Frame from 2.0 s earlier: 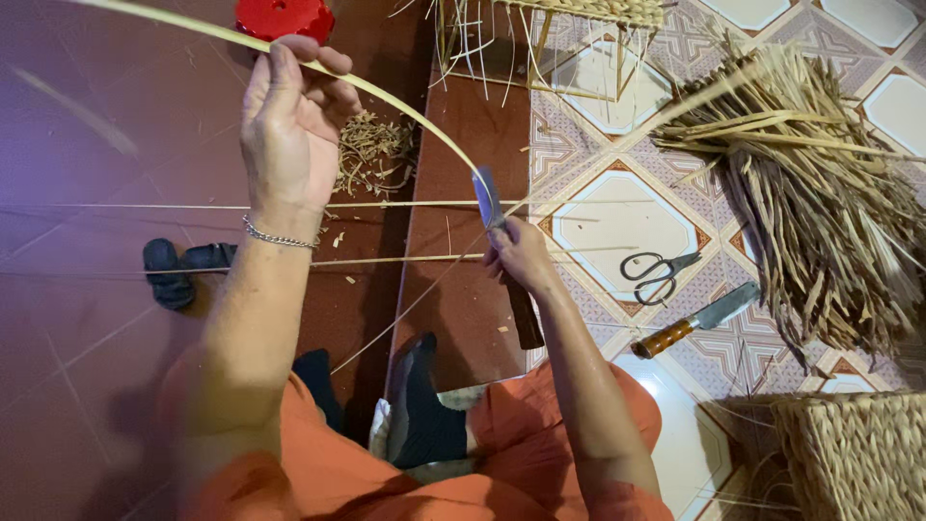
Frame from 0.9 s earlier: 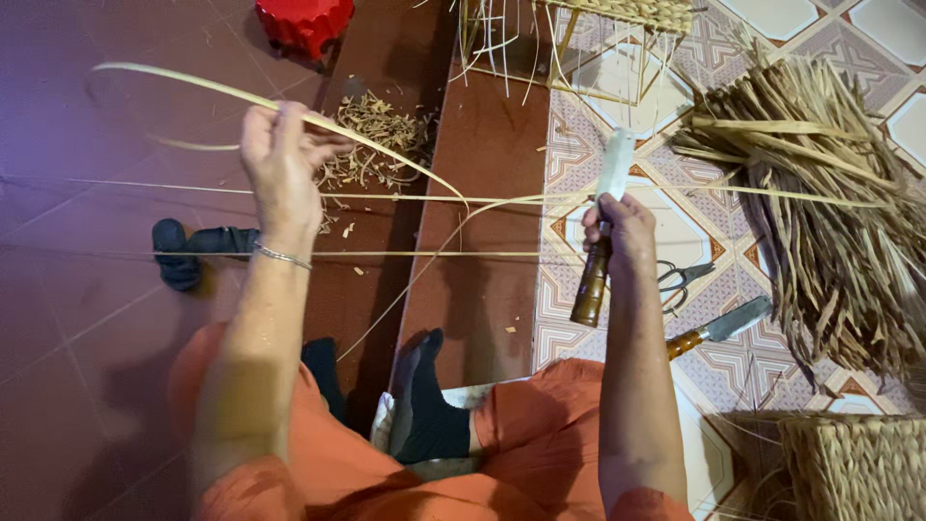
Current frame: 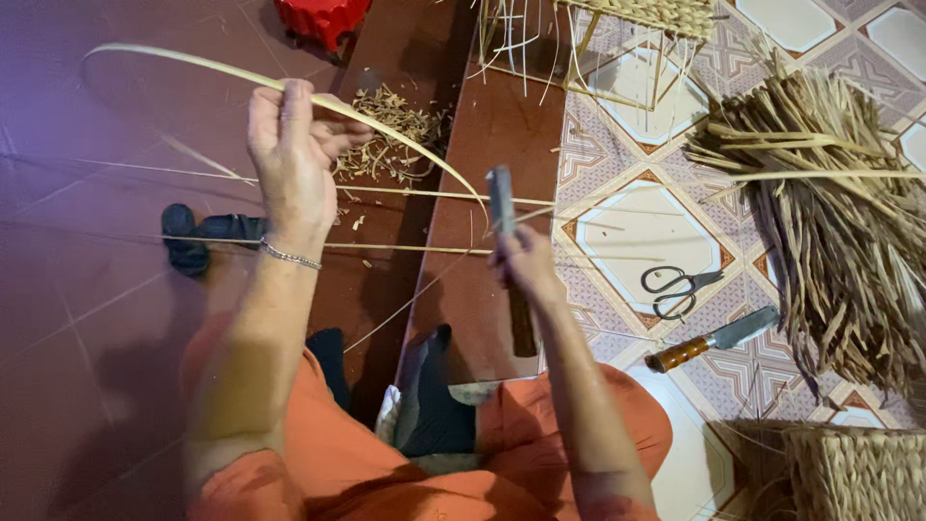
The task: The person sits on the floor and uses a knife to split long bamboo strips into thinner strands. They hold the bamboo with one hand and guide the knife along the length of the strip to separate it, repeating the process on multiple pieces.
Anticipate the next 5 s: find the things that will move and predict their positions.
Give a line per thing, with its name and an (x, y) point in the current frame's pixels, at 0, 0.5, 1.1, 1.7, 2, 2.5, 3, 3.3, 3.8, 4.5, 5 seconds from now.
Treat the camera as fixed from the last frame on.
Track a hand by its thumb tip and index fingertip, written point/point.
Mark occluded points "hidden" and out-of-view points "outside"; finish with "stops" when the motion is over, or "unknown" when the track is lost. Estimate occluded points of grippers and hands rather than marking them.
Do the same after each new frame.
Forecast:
wooden-handled knife with a square-tipped blade: (512, 260) (479, 266) (526, 250) (563, 256) (581, 264) (548, 266) (489, 261) (493, 260) (496, 255) (518, 265) (450, 289)
long pale bamboo strip: (311, 97) (333, 109) (305, 138) (302, 150) (323, 150) (313, 149) (324, 137) (340, 100) (326, 127) (256, 189) (293, 164)
thin bamboo strand: (731, 179) (708, 187) (666, 231) (655, 216) (652, 217) (674, 245) (677, 229) (680, 223) (680, 220) (638, 212) (647, 210)
left hand: (293, 87)/(305, 93) (473, 197)/(461, 186) (370, 162)/(381, 166) (360, 166)/(369, 168) (390, 174)/(399, 179) (392, 175)/(403, 179) (427, 179)/(433, 179) (450, 187)/(451, 187) (439, 188)/(439, 192) (304, 190)/(306, 191) (422, 204)/(413, 199)
right hand: (501, 229)/(493, 231) (466, 233)/(461, 239) (519, 217)/(516, 221) (556, 230)/(551, 232) (572, 237)/(566, 239) (543, 242)/(535, 242) (480, 234)/(474, 236) (484, 232)/(478, 237) (488, 227)/(479, 228) (515, 231)/(511, 237) (436, 253)/(432, 254)

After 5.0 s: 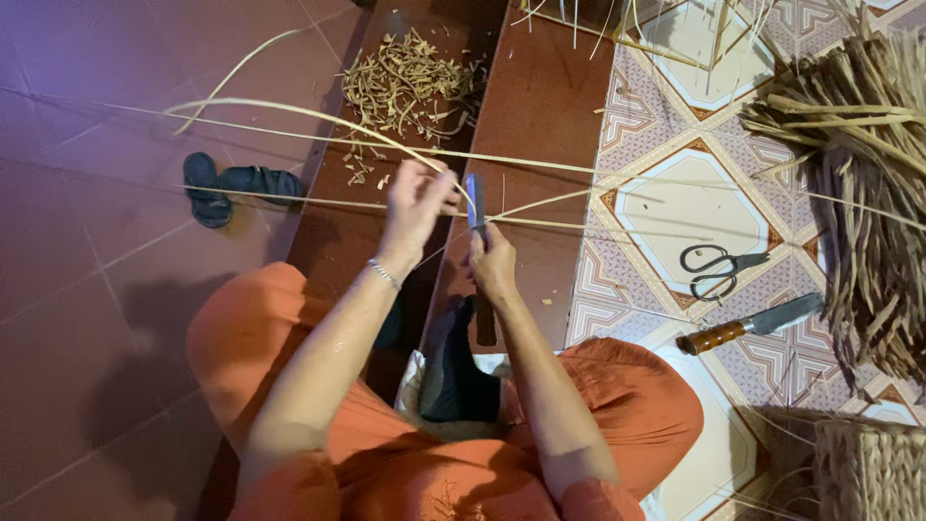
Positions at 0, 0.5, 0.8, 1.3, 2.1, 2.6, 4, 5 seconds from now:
wooden-handled knife with a square-tipped blade: (480, 259) (500, 257) (503, 256) (547, 262) (557, 285) (573, 299) (616, 244) (616, 269)
long pale bamboo strip: (318, 116) (290, 156) (291, 154) (356, 105) (323, 127) (253, 146) (426, 173) (432, 228)
thin bamboo strand: (709, 184) (715, 208) (715, 209) (780, 210) (769, 250) (778, 270) (886, 302) (844, 300)
left hand: (458, 167)/(447, 160) (414, 175)/(418, 182) (407, 168)/(412, 172) (506, 156)/(514, 166) (416, 153)/(425, 165) (329, 141)/(343, 154) (573, 178)/(582, 178) (565, 247)/(569, 243)
right hand: (467, 220)/(463, 221) (481, 211)/(476, 216) (489, 214)/(485, 219) (541, 221)/(534, 226) (554, 237)/(549, 251) (573, 251)/(565, 262) (628, 226)/(627, 188) (615, 250)/(616, 244)

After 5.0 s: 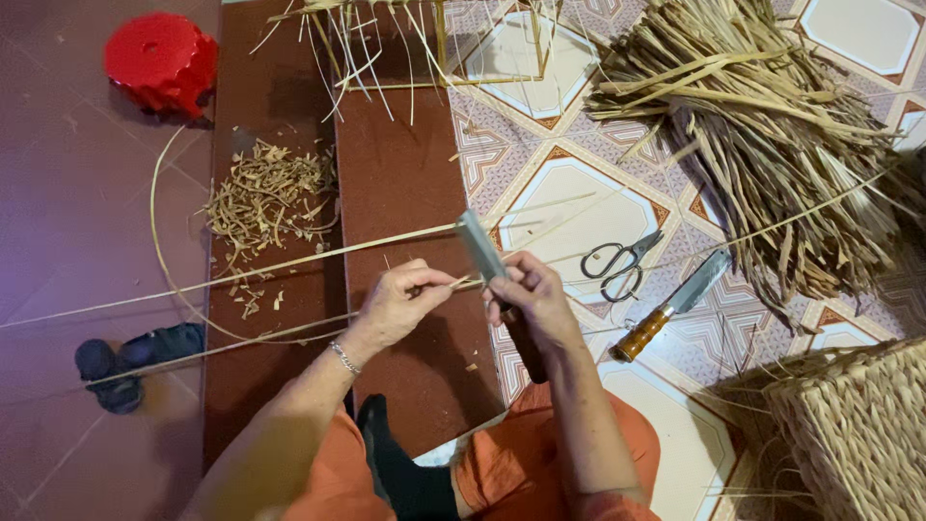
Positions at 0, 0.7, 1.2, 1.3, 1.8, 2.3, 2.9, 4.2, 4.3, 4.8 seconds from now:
wooden-handled knife with a square-tipped blade: (502, 297) (523, 291) (478, 305) (481, 304) (486, 303) (530, 288) (553, 277) (503, 287) (487, 301) (493, 276)
long pale bamboo strip: (289, 339) (309, 336) (296, 367) (296, 365) (304, 357) (278, 351) (258, 357) (274, 284) (271, 279) (85, 411)
thin bamboo strand: (716, 247) (727, 250) (713, 252) (713, 252) (720, 252) (722, 252) (726, 250) (665, 255) (662, 257) (663, 262)
left hand: (446, 294)/(450, 287) (412, 316)/(418, 312) (440, 306)/(445, 305) (441, 304)/(444, 308) (425, 308)/(429, 310) (391, 313)/(396, 316) (365, 322)/(370, 325) (398, 268)/(408, 257) (369, 253)/(387, 239) outside
right hand: (493, 279)/(493, 271) (512, 276)/(517, 267) (469, 299)/(475, 290) (475, 297)/(481, 288) (478, 294)/(482, 281) (526, 271)/(530, 265) (551, 259)/(555, 250) (513, 265)/(486, 241) (494, 275)/(469, 249) (478, 241)/(462, 223)

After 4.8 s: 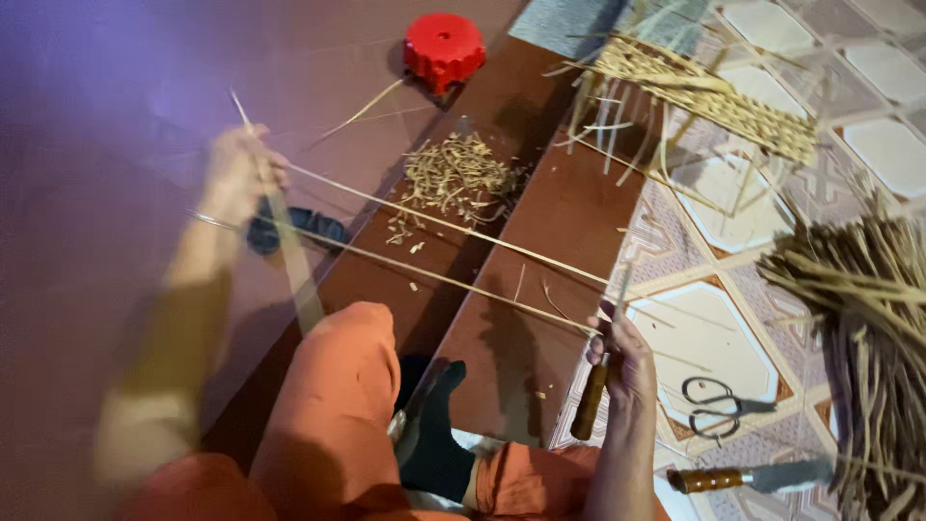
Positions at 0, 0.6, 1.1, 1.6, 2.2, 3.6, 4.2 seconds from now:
wooden-handled knife with a square-tipped blade: (603, 352) (439, 344) (303, 349) (244, 318) (269, 313) (402, 250) (322, 371)
long pale bamboo strip: (287, 239) (259, 256) (288, 280) (169, 327) (179, 355) (319, 278) (321, 279)
left hand: (263, 113)/(272, 110) (244, 283)/(255, 269) (263, 314)/(272, 300) (117, 402)/(123, 392) (98, 466)/(110, 455) (269, 321)/(277, 314) (290, 322)/(303, 314)
right hand: (613, 316)/(604, 294) (423, 322)/(411, 277) (279, 331)/(270, 300) (212, 296)/(205, 269) (240, 293)/(241, 274) (383, 233)/(385, 226) (311, 370)/(304, 297)

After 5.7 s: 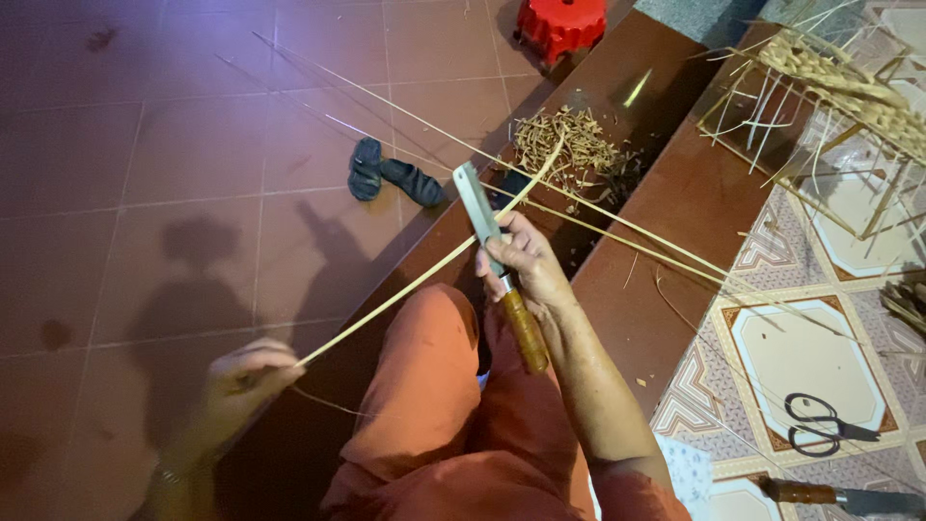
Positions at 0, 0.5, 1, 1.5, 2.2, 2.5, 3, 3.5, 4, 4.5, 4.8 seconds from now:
wooden-handled knife with a square-tipped blade: (501, 269) (542, 236) (465, 306) (534, 274) (584, 258) (596, 257) (497, 294) (534, 289) (552, 287) (588, 281) (611, 280)
long pale bamboo strip: (420, 281) (470, 229) (518, 215) (481, 253) (473, 243) (457, 243) (524, 232) (482, 264) (479, 268) (471, 275) (474, 266)
left hand: (294, 376)/(299, 371) (171, 364)/(161, 350) (430, 283)/(431, 278) (363, 299)/(362, 299) (281, 292)/(279, 283) (247, 289)/(244, 281) (449, 281)/(450, 256) (455, 278)/(455, 277) (443, 283)/(445, 282) (419, 291)/(423, 291) (408, 290)/(415, 295)
right hand: (491, 241)/(487, 226) (536, 204)/(536, 192) (449, 282)/(450, 270) (529, 247)/(524, 239) (582, 228)/(582, 221) (598, 225)/(599, 215) (488, 269)/(493, 262) (527, 263)/(529, 250) (550, 264)/(554, 247) (587, 259)/(592, 243) (614, 257)/(615, 232)

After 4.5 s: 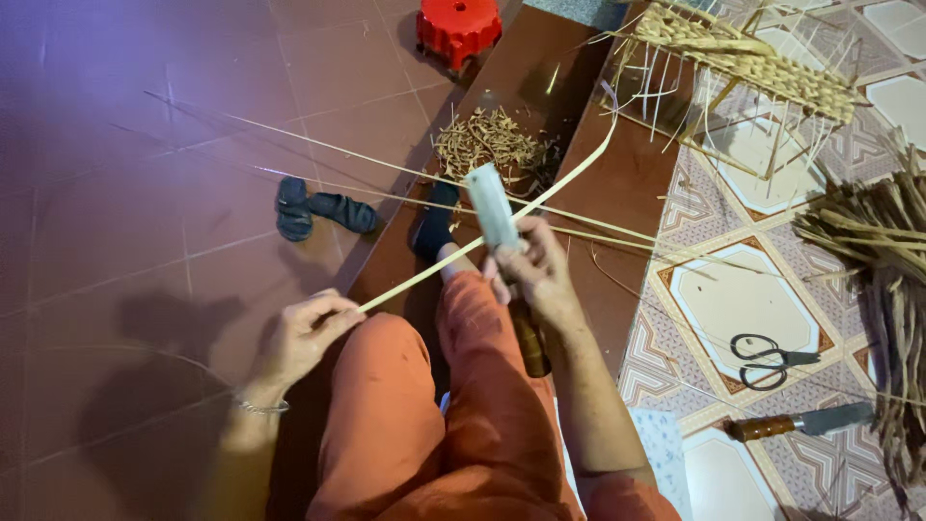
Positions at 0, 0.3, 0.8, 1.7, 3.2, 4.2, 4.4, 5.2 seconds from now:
wooden-handled knife with a square-tipped blade: (509, 271) (528, 264) (616, 246) (474, 302) (458, 304) (492, 300) (444, 335) (563, 253)
long pale bamboo strip: (398, 289) (398, 280) (379, 276) (405, 274) (404, 297) (375, 288) (380, 295) (384, 292)
left hand: (351, 317)/(356, 315) (340, 319)/(349, 322) (315, 312)/(318, 309) (353, 309)/(355, 302) (386, 318)/(391, 313) (347, 318)/(353, 310) (369, 309)/(375, 306) (368, 309)/(374, 302)
right hand: (502, 249)/(506, 233) (525, 242)/(523, 218) (621, 219)/(636, 204) (460, 284)/(452, 230) (445, 287)/(437, 263) (479, 279)/(463, 231) (430, 323)/(417, 265) (565, 229)/(596, 184)

